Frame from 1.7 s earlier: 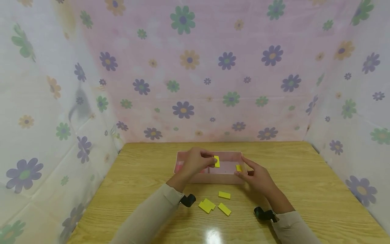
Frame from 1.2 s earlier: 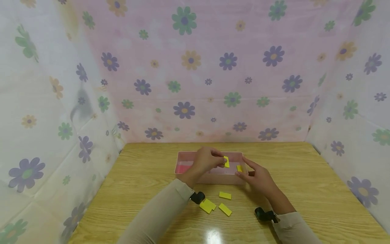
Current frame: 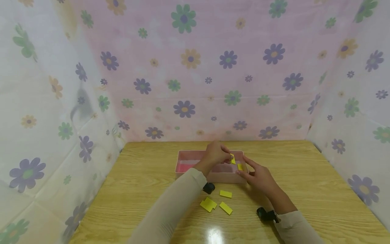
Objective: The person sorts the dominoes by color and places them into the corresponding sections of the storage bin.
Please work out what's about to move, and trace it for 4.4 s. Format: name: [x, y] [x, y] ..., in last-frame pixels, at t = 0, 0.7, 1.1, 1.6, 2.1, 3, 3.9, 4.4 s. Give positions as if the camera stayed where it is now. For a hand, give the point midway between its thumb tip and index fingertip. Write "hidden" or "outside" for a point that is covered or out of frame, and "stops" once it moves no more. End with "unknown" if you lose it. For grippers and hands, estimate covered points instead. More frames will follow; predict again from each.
yellow domino: [232, 159] [232, 163] [232, 165] [232, 168] [232, 168] [235, 168] stops

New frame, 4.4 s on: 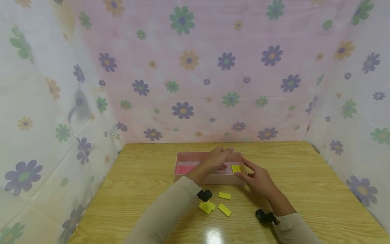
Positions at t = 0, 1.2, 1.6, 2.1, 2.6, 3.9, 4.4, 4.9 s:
yellow domino: [210, 205] [210, 205] [210, 205] [210, 205] [210, 205] [206, 199] [204, 196] [206, 192]
left hand: [235, 151] [213, 179] [212, 192] [212, 202] [211, 205] [208, 202] [208, 199] [212, 195]

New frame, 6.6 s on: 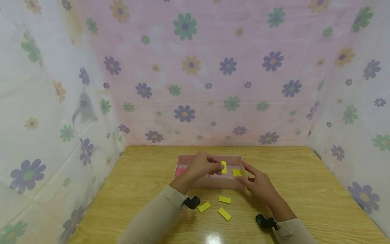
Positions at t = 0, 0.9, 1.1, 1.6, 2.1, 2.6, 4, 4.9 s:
yellow domino: [224, 167] [227, 163] [228, 163] [229, 166] [231, 170] stops
left hand: [227, 167] [232, 162] [233, 162] [234, 165] [234, 168] [234, 169] [240, 161] [241, 161]

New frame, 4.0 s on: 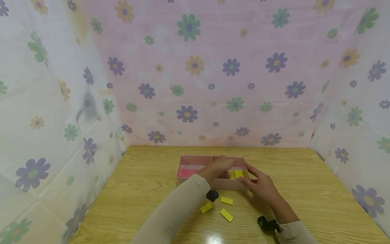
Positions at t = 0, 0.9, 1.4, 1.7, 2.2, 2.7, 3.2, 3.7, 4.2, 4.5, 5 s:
left hand: [243, 162] [244, 162] [241, 163] [233, 163] [218, 175] [211, 190] [210, 203] [210, 207] stops

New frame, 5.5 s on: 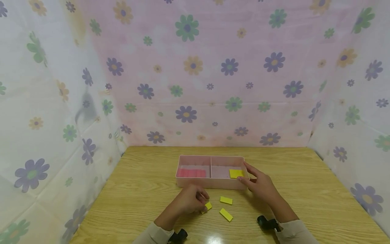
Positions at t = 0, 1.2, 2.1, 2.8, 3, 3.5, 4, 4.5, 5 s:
yellow domino: [207, 207] [210, 194] [218, 177] [221, 167] [221, 167] [224, 164] [225, 167] stops
left hand: [211, 207] [215, 192] [222, 176] [225, 166] [225, 165] [229, 163] [228, 167] stops

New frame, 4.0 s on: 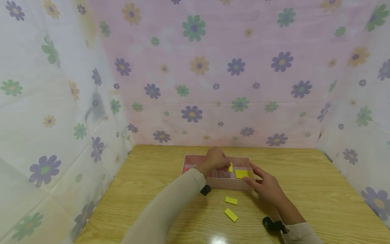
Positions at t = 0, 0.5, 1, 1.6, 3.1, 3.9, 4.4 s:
yellow domino: [230, 167] [230, 169] [231, 169] [231, 170] [232, 174] stops
left hand: [234, 167] [234, 168] [233, 168] [233, 167] [242, 160] [243, 160] [239, 160]

